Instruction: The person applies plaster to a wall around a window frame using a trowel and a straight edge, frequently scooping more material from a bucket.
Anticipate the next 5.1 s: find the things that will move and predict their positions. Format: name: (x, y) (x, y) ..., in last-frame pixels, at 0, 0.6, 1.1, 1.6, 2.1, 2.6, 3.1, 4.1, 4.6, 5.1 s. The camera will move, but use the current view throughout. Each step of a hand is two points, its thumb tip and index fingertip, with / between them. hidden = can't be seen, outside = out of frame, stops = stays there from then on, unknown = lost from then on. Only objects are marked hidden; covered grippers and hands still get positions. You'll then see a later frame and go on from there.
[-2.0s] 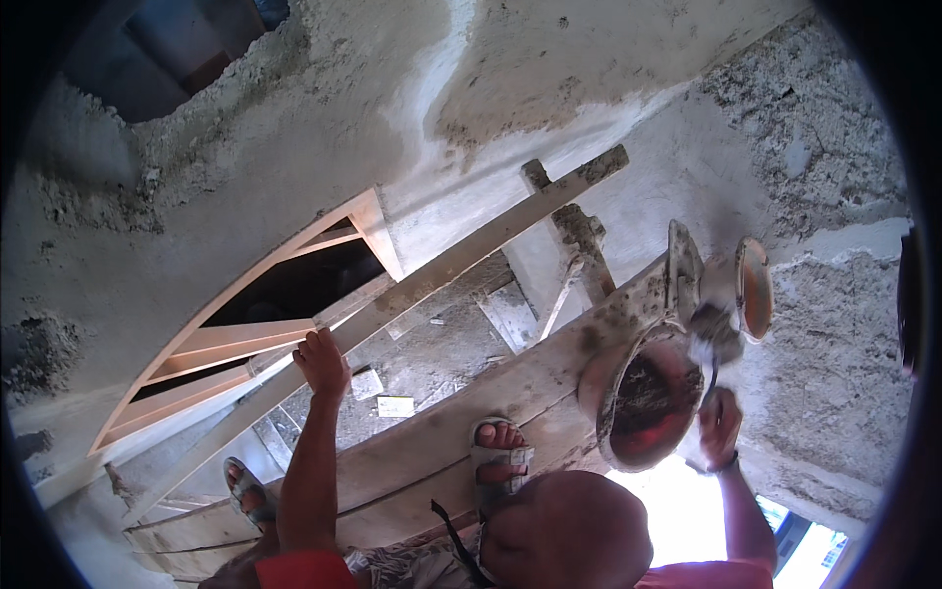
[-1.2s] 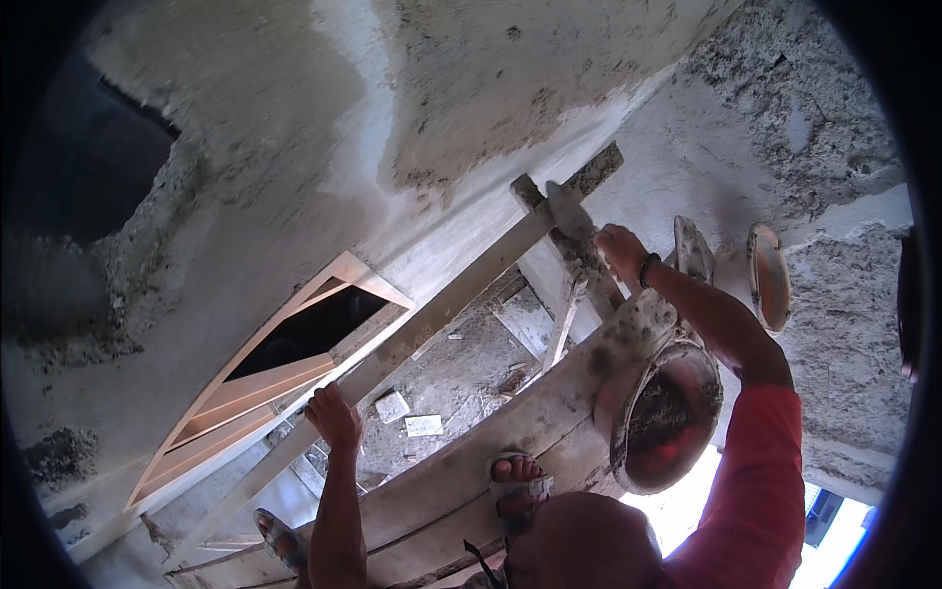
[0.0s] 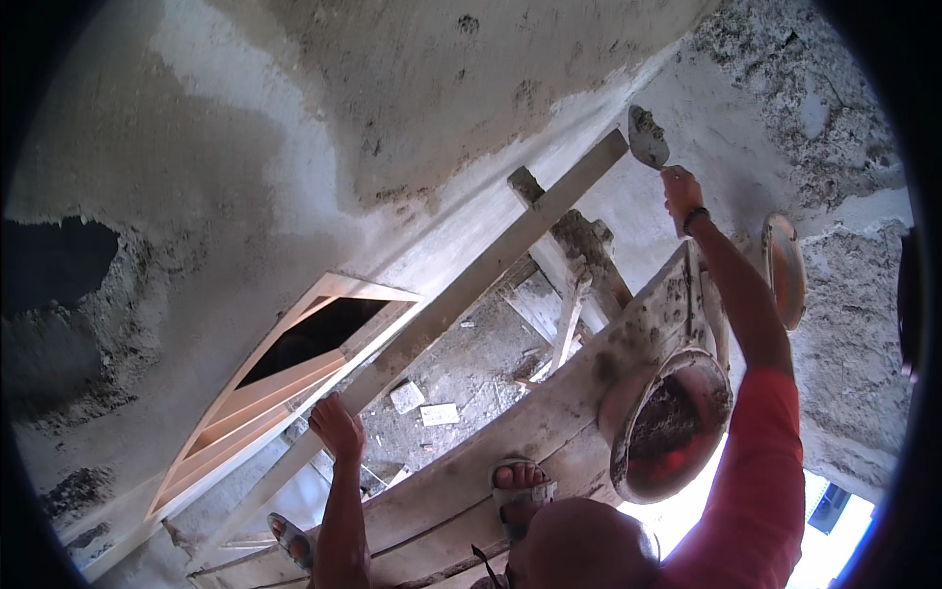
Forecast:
long aluminum straight edge: (397, 356) (375, 373) (330, 417) (314, 436) (369, 384) (347, 376) (302, 353) (149, 358) (88, 403) (61, 435)
wooden-handled trowel: (649, 144) (739, 398) (683, 317) (694, 361) (702, 401) stops
left hand: (353, 416)/(334, 396) (353, 406)/(337, 394) (357, 389)/(348, 380) (338, 411)/(304, 409) (268, 473)/(260, 471) (225, 481)/(229, 470) (174, 484)/(179, 464) (97, 490)/(106, 466) (82, 511)/(87, 494) (72, 515)/(83, 498)
right hand: (667, 176)/(664, 181) (753, 441)/(753, 433) (638, 388)/(631, 365) (429, 361)/(457, 348) (386, 366)/(385, 362) (388, 337)/(384, 333) (385, 283)/(372, 280) (283, 9)/(290, 78) unknown

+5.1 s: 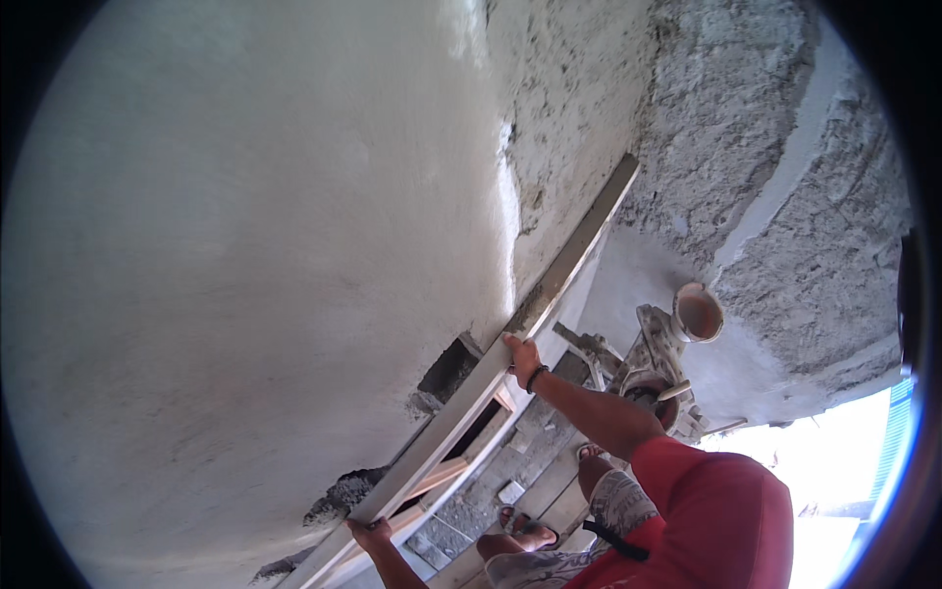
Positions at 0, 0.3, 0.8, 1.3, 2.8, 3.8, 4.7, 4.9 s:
long aluminum straight edge: (449, 423) (419, 400) (441, 435) (434, 428) (387, 402) (403, 420) (356, 404) (359, 412)
left hand: (340, 522)/(351, 512) (305, 526)/(315, 515) (325, 532)/(337, 523) (320, 524)/(329, 518) (261, 543)/(275, 531) (278, 529)/(288, 521) (233, 529)/(247, 518) (233, 532)/(242, 518)
right hand: (506, 333)/(507, 338) (492, 293)/(495, 303) (512, 335)/(513, 341) (500, 334)/(495, 344) (489, 258)/(490, 283) (504, 281)/(497, 296) (478, 225)/(476, 246) (480, 245)/(476, 267)

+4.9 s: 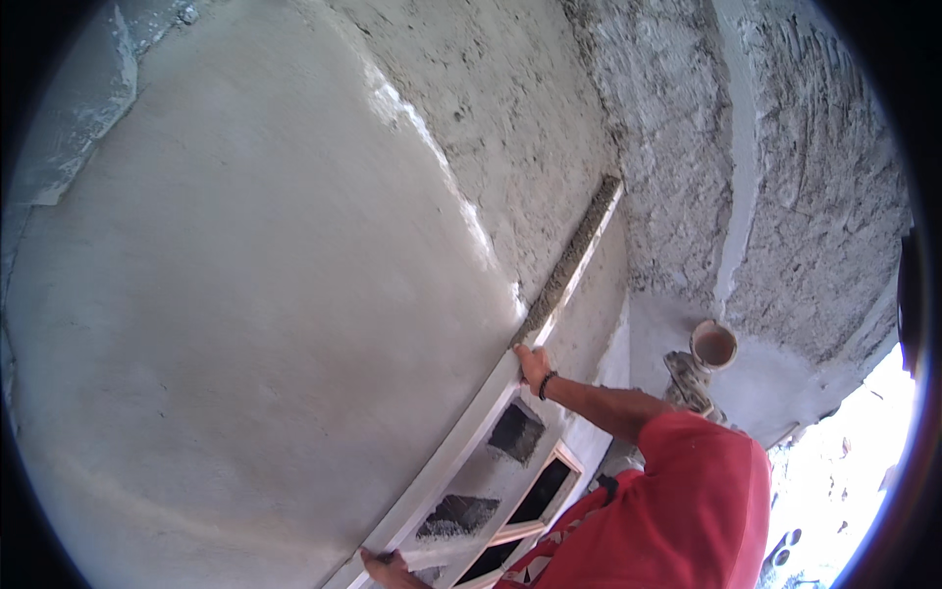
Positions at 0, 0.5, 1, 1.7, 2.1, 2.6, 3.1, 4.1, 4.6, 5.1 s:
long aluminum straight edge: (456, 449) (394, 401) (395, 400) (444, 434) (455, 436) (479, 451) (484, 436) (462, 409) (433, 385) (425, 387)
left hand: (355, 550)/(363, 542) (297, 544)/(301, 535) (299, 543)/(303, 532) (338, 544)/(344, 539) (344, 543)/(349, 537) (375, 540)/(380, 536) (380, 533)/(385, 532) (319, 536)/(333, 543) (297, 530)/(305, 526) (292, 531)/(298, 525)
right hand: (515, 344)/(516, 356) (465, 260)/(464, 277) (471, 263)/(472, 275) (516, 325)/(517, 336) (522, 336)/(524, 349) (539, 363)/(534, 376) (544, 349)/(546, 362) (522, 321)/(524, 335) (503, 278)/(503, 294) (499, 277)/(505, 290)

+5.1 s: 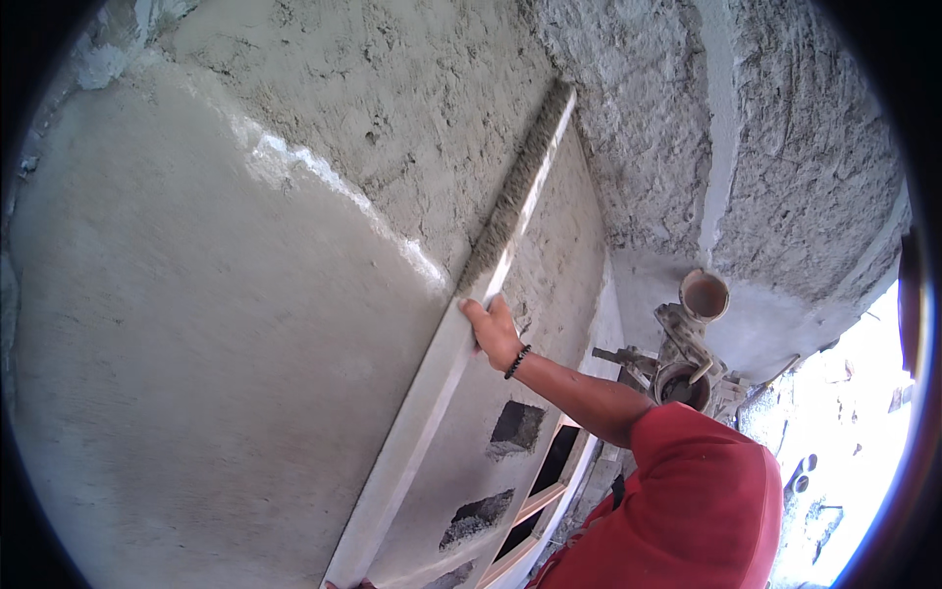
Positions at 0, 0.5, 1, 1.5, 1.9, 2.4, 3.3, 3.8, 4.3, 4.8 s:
long aluminum straight edge: (409, 434) (440, 451) (400, 470) (386, 492) (401, 471) (419, 438) (325, 418) (242, 372) (311, 404) (247, 356)
left hand: (326, 584)/(329, 575) (338, 577)/(353, 579) (338, 584)/(349, 575) (336, 574)/(344, 570) (338, 571)/(354, 573) (330, 586)/(334, 576) outside outside outside outside
right hand: (464, 301)/(474, 310) (502, 342)/(502, 357) (475, 311)/(473, 315) (487, 269)/(478, 275) (498, 281)/(496, 265) (507, 321)/(493, 281) (407, 268)/(397, 240) (344, 220)/(330, 173) (415, 252)/(388, 229) (343, 201)/(319, 155)

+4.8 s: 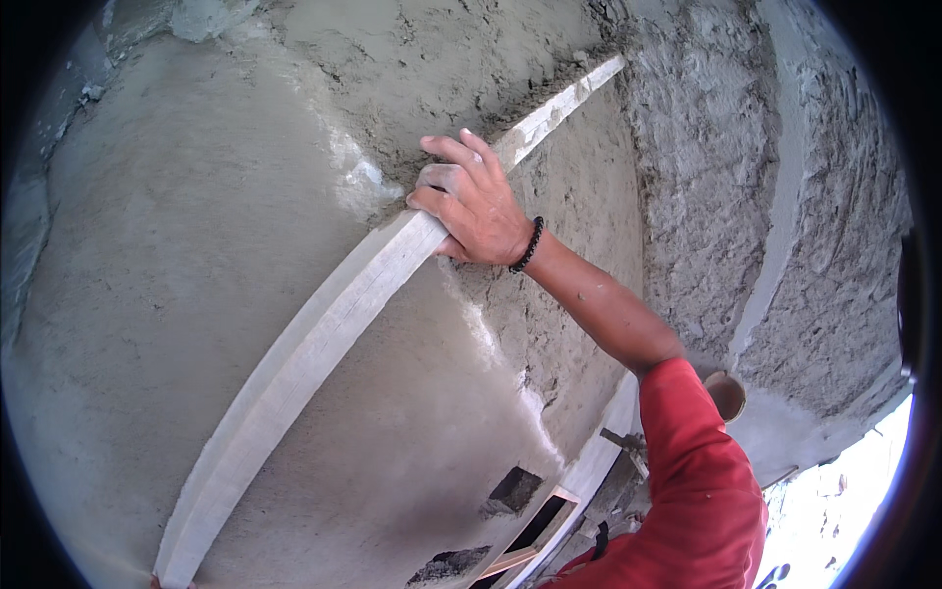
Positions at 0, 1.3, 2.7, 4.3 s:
long aluminum straight edge: (283, 371) (236, 351) (168, 276) (130, 244)
left hand: (152, 577)/(159, 570) (126, 567)/(133, 561) unknown
right hand: (424, 250)/(415, 199) (383, 222)/(378, 156) (341, 148)/(345, 77) (318, 92)/(319, 29)

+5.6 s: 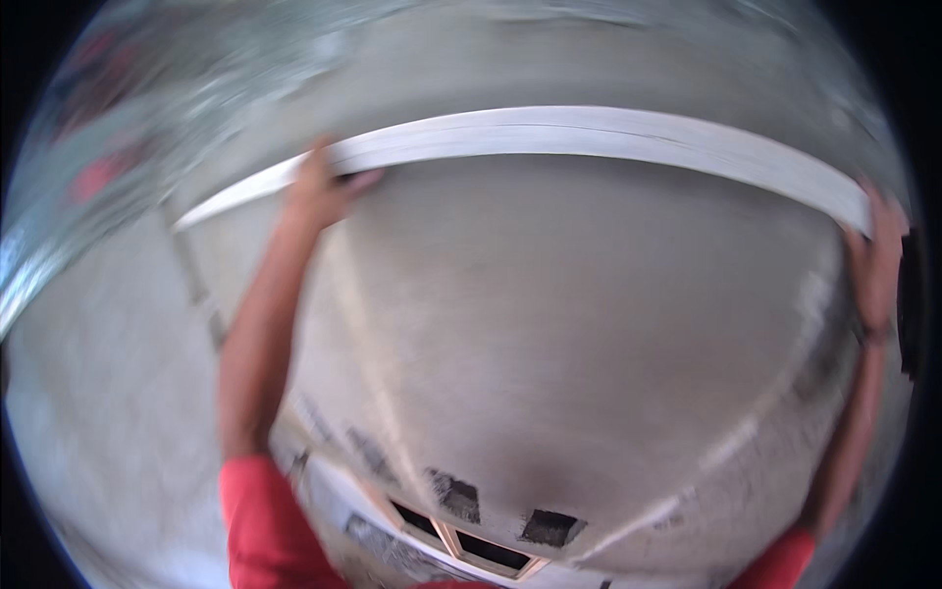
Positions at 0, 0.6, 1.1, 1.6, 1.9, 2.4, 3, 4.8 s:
long aluminum straight edge: (589, 133) (588, 154) (580, 170) (588, 191) (609, 275) (590, 359) (556, 437) (588, 358)
left hand: (355, 181)/(326, 149) (275, 182)/(288, 182) (285, 214)/(299, 219) (285, 219)/(300, 222) (300, 248)/(315, 250) (322, 302)/(339, 307) (350, 347)/(354, 357) (332, 336)/(348, 339)

